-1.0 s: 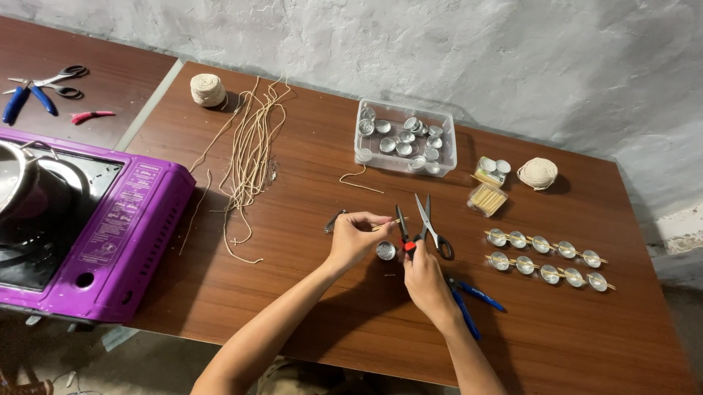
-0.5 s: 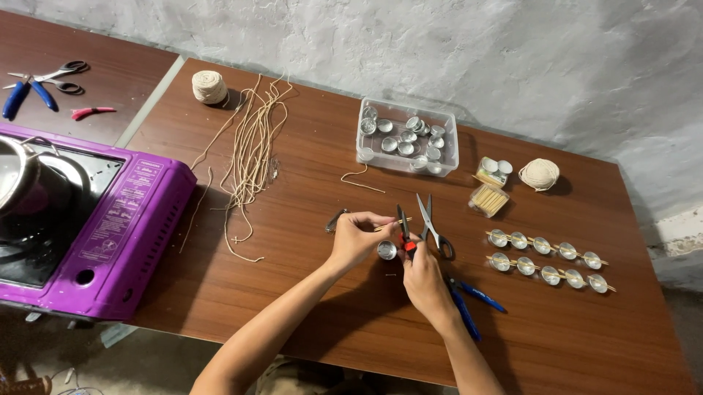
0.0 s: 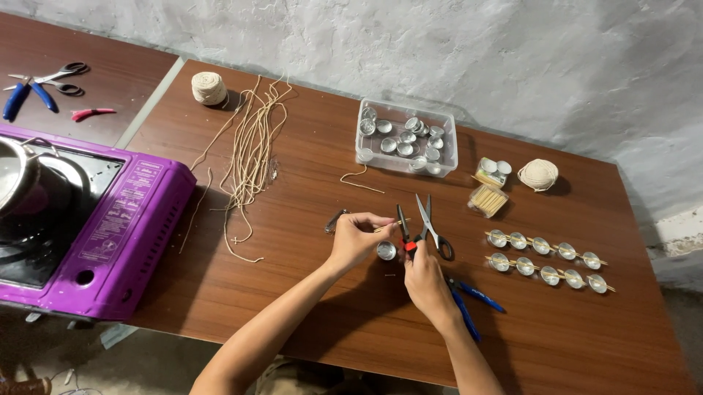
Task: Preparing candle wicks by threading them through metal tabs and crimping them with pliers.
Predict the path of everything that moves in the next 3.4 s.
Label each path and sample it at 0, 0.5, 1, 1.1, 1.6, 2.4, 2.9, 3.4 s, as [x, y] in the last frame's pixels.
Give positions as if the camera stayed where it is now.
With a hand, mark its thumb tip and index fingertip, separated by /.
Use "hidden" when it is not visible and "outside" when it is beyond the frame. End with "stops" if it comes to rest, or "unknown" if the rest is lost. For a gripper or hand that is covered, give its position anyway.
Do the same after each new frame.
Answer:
red and black pliers: [409, 241] [408, 241] [409, 240] [409, 240] [407, 240] [407, 242] [441, 232] [436, 236]
right hand: [407, 256]/[409, 253] [407, 257]/[408, 254] [403, 253]/[408, 252] [403, 255]/[409, 251] [405, 256]/[410, 250] [405, 259]/[409, 252] [424, 236]/[431, 250] [413, 243]/[433, 257]

